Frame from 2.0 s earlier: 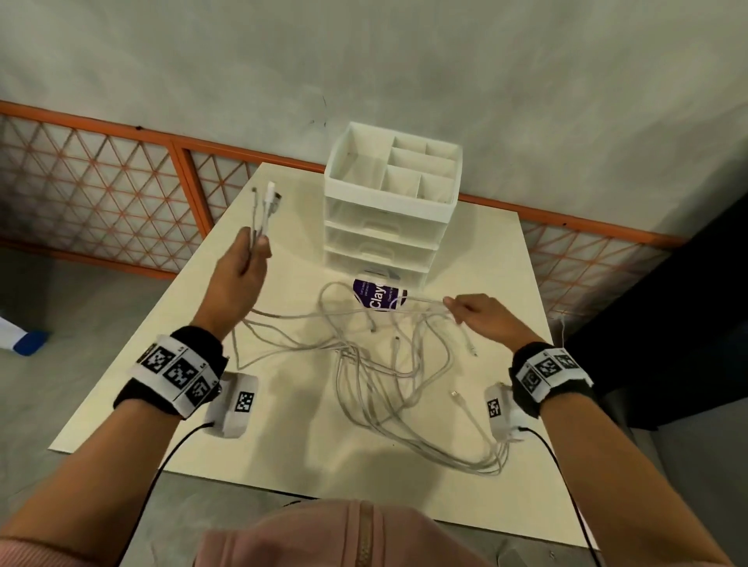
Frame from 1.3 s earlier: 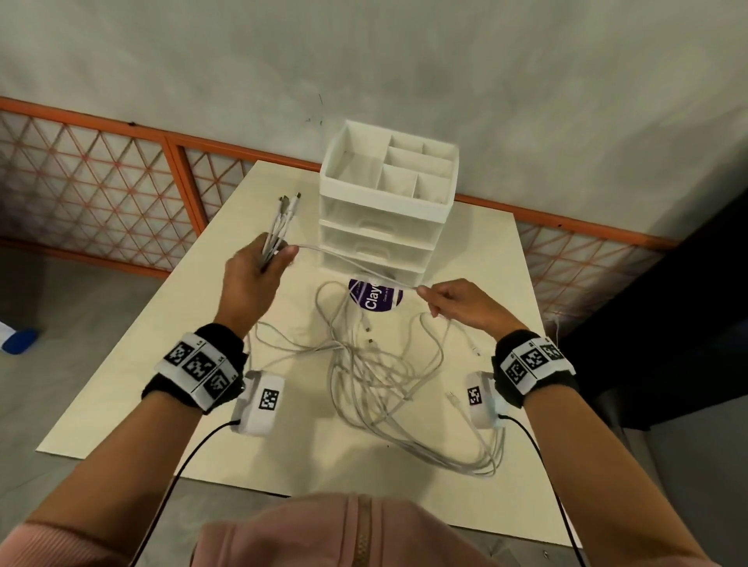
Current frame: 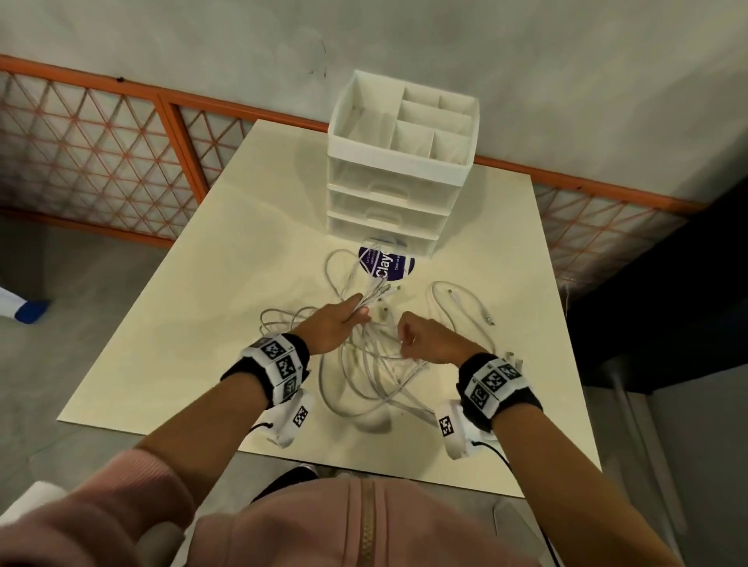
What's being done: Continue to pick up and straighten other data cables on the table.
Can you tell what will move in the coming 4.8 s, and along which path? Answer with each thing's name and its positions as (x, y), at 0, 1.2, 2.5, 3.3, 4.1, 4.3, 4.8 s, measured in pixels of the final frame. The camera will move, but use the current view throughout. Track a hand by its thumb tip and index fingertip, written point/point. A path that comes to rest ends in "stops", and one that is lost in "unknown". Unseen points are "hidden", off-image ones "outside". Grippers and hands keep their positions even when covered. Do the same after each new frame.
bunch of white data cables: (368, 351) (362, 328) (357, 346) (363, 350) (364, 338) (348, 334) (358, 331)
left hand: (366, 310)/(366, 305) (350, 239)/(344, 263) (343, 241)/(336, 262) (295, 252)/(288, 273) (312, 318)/(293, 319) (314, 291)/(281, 304) (317, 218)/(320, 237)
right hand: (402, 353)/(401, 343) (357, 241)/(357, 248) (369, 244)/(374, 276) (474, 252)/(486, 300) (381, 295)/(384, 295) (375, 299)/(365, 295) (359, 201)/(364, 190)

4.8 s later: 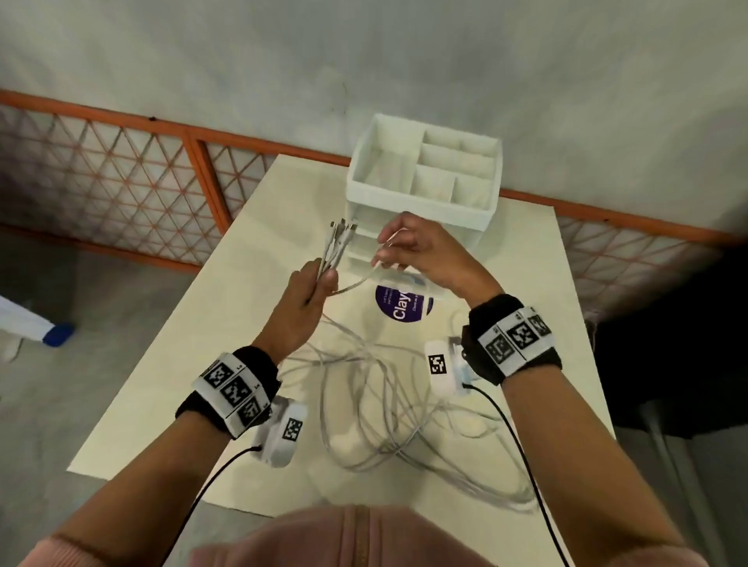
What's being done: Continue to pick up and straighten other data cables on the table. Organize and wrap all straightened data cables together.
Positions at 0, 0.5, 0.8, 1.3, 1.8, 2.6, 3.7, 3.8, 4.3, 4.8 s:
bunch of white data cables: (374, 392) (386, 396) (393, 403) (401, 405) (409, 407) (401, 399) (457, 355) (458, 354) (456, 330) (450, 325)
left hand: (333, 271)/(336, 290) (375, 276)/(383, 299) (385, 282)/(398, 307) (403, 280)/(424, 296) (417, 279)/(425, 298) (433, 292)/(432, 310) (418, 313)/(408, 285) (422, 317)/(410, 313) (407, 257)/(402, 266) (400, 236)/(386, 253)
right hand: (376, 254)/(382, 243) (398, 240)/(389, 216) (412, 242)/(406, 230) (425, 252)/(423, 230) (433, 246)/(430, 231) (431, 251)/(425, 232) (420, 303)/(440, 306) (417, 303)/(432, 301) (441, 305)/(443, 267) (442, 311)/(431, 308)

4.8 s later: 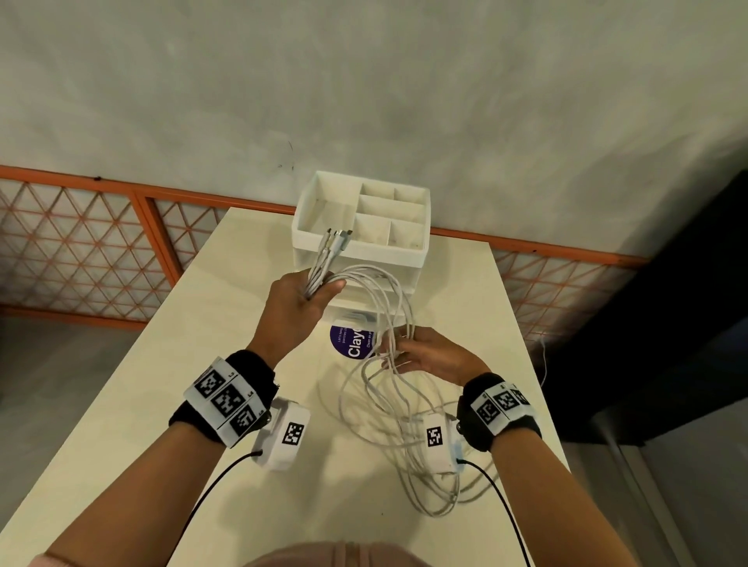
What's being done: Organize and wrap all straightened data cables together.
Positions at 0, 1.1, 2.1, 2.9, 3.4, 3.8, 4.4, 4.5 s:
bunch of white data cables: (395, 357) (407, 365) (404, 349) (412, 350) (415, 317) (418, 308) (384, 270) (385, 259)
left hand: (340, 277)/(329, 294) (307, 260)/(304, 282) (318, 279)/(301, 300) (349, 295)/(355, 285) (290, 233)/(292, 245) (309, 243)/(312, 260) (258, 243)/(264, 257) (260, 254)/(264, 269)
right hand: (389, 344)/(380, 342) (435, 327)/(440, 350) (381, 285)/(393, 321) (368, 289)/(374, 323) (408, 323)/(416, 335) (425, 295)/(410, 319) (445, 293)/(462, 320) (459, 272)/(467, 294)

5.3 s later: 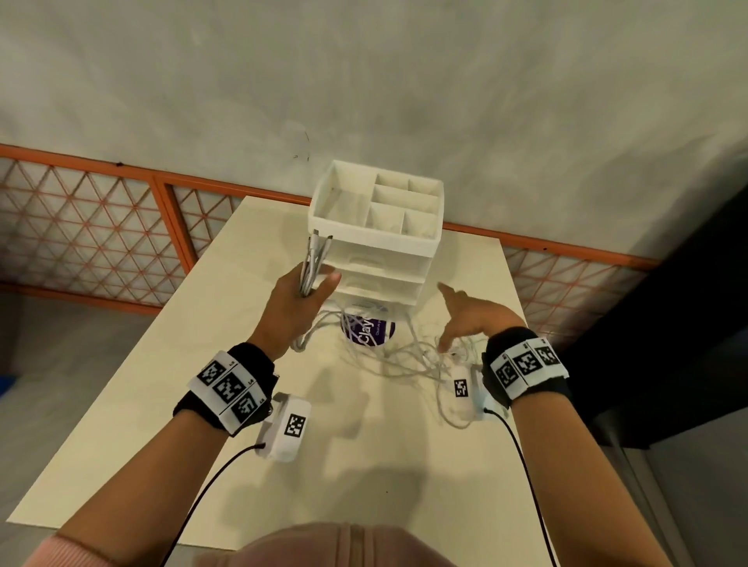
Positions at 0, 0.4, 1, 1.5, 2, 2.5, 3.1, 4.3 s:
bunch of white data cables: (362, 333) (346, 330) (369, 326) (387, 316) (372, 325) (369, 312) (335, 303) (374, 293)
left hand: (339, 272)/(332, 277) (317, 243)/(316, 274) (315, 265)/(347, 300) (331, 245)/(323, 283) (373, 285)/(379, 299) (350, 262)/(357, 292) (298, 246)/(306, 262) (380, 257)/(389, 276)
right hand: (435, 353)/(440, 287) (330, 335)/(326, 344) (352, 267)/(376, 292) (389, 278)/(394, 324) (366, 266)/(356, 288) (360, 270)/(344, 301) (360, 309)/(341, 298) (382, 294)/(389, 284)

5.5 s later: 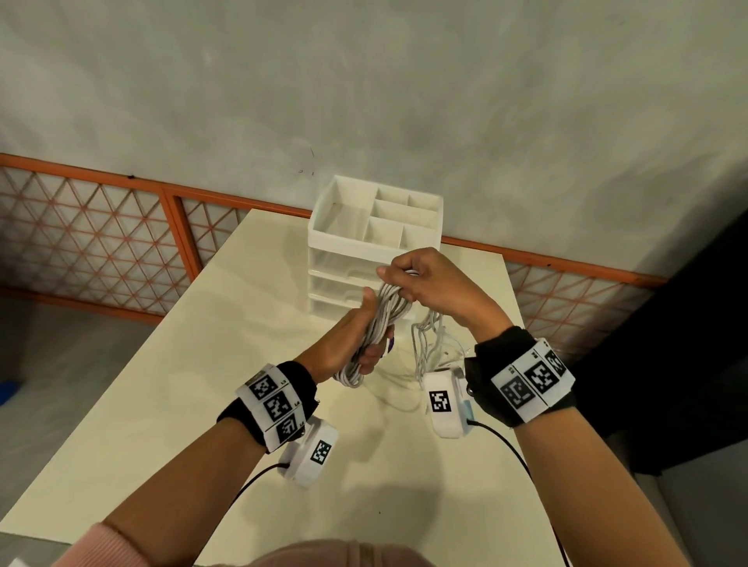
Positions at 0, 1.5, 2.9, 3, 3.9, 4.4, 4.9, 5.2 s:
bunch of white data cables: (380, 321) (377, 320) (330, 298) (332, 298) (321, 293) (326, 304) (339, 307) (357, 300)
left hand: (379, 285)/(388, 340) (399, 312)/(397, 340) (332, 265)/(337, 276) (334, 267)/(338, 278) (308, 236)/(312, 251) (320, 247)/(324, 265) (352, 268)/(348, 290) (373, 271)/(385, 293)
right hand: (376, 266)/(397, 293) (381, 266)/(375, 301) (350, 324)/(329, 308) (350, 330)/(329, 314) (391, 361)/(381, 343) (393, 377)/(390, 358) (380, 332)/(369, 328) (374, 315)/(384, 289)

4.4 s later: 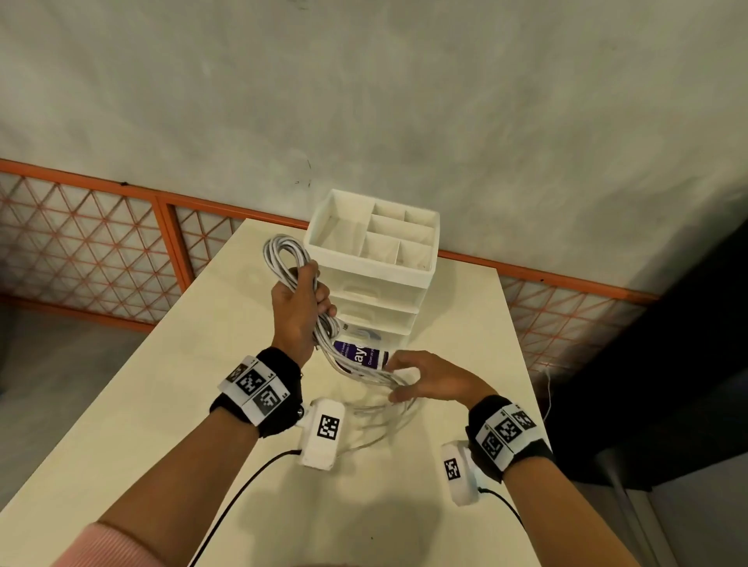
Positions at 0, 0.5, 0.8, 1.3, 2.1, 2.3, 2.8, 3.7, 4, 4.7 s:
bunch of white data cables: (321, 321) (335, 325) (353, 319) (362, 331) (363, 356) (363, 354) (361, 349) (351, 331) (349, 336) (361, 343)
left hand: (316, 264)/(320, 282) (348, 286)/(344, 309) (370, 289)/(381, 312) (379, 308)/(386, 342) (369, 302)/(369, 357) (349, 290)/(371, 363) (371, 328)/(371, 350) (356, 300)/(369, 304) (358, 305)/(378, 324) (378, 330)/(383, 334)
right hand: (388, 396)/(385, 377) (376, 352)/(365, 347) (370, 335)/(381, 309) (363, 349)/(386, 295) (355, 297)/(372, 316) (361, 287)/(384, 310) (390, 286)/(399, 295) (372, 313)/(357, 314) (363, 306)/(353, 314) (339, 380)/(331, 365)

